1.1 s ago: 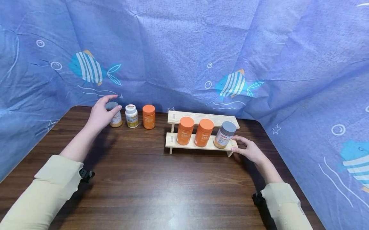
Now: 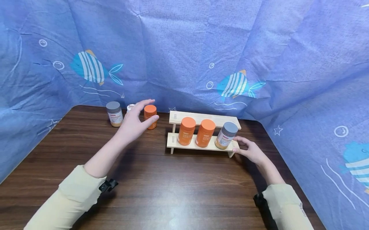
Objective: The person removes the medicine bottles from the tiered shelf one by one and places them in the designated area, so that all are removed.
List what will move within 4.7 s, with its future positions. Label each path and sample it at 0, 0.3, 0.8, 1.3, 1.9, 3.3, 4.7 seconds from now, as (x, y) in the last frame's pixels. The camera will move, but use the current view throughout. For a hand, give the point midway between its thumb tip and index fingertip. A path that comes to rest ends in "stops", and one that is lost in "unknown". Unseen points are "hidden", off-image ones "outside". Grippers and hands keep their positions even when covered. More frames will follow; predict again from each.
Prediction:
orange medicine bottle: (187, 131) (187, 131) (187, 131) (187, 131) (187, 130) (173, 125) (150, 129)
left hand: (156, 108) (167, 113) (181, 118) (188, 123) (190, 124) (174, 118) (149, 123)

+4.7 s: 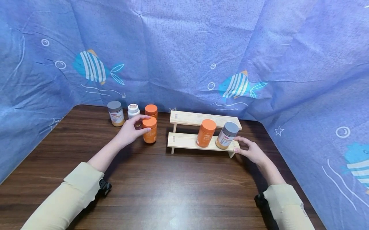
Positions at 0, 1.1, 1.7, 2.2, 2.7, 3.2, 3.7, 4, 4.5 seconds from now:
left hand: (149, 123) (151, 125) (151, 120) (158, 115) (170, 114) (185, 116) (198, 121) (205, 127) (211, 129)

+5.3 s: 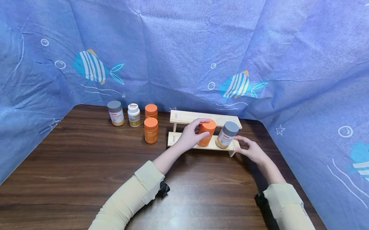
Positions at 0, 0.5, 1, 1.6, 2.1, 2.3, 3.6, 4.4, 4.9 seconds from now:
orange medicine bottle: (206, 132) (206, 133) (202, 133) (189, 131) (173, 123) (165, 120) (132, 123) (130, 126) (131, 127)
left hand: (210, 127) (210, 128) (207, 127) (193, 124) (176, 116) (168, 112) (131, 116) (128, 120) (127, 122)

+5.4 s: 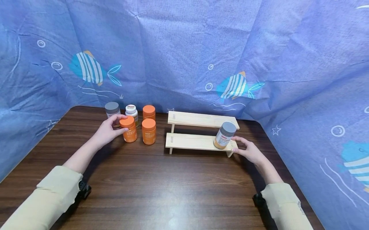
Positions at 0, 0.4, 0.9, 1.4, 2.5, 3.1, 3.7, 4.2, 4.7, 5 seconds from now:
left hand: (125, 123) (125, 117) (131, 110) (141, 106) (172, 107) (192, 115) (209, 117) (220, 123) (226, 126) (227, 129)

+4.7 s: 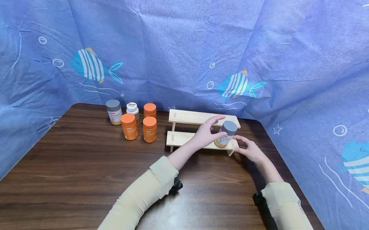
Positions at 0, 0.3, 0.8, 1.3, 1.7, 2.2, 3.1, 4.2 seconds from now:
gray-capped medicine bottle: (225, 134) (225, 134) (226, 134) (226, 134) (225, 134) (219, 133) (206, 131) (175, 120)
left hand: (227, 125) (228, 128) (229, 127) (229, 128) (228, 128) (223, 127) (210, 123) (173, 112)

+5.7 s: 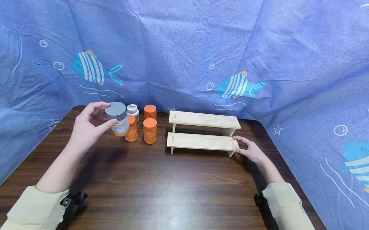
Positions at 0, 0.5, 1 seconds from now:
gray-capped medicine bottle: (118, 119) (109, 121) (106, 122)
left hand: (110, 113) (101, 114) (99, 116)

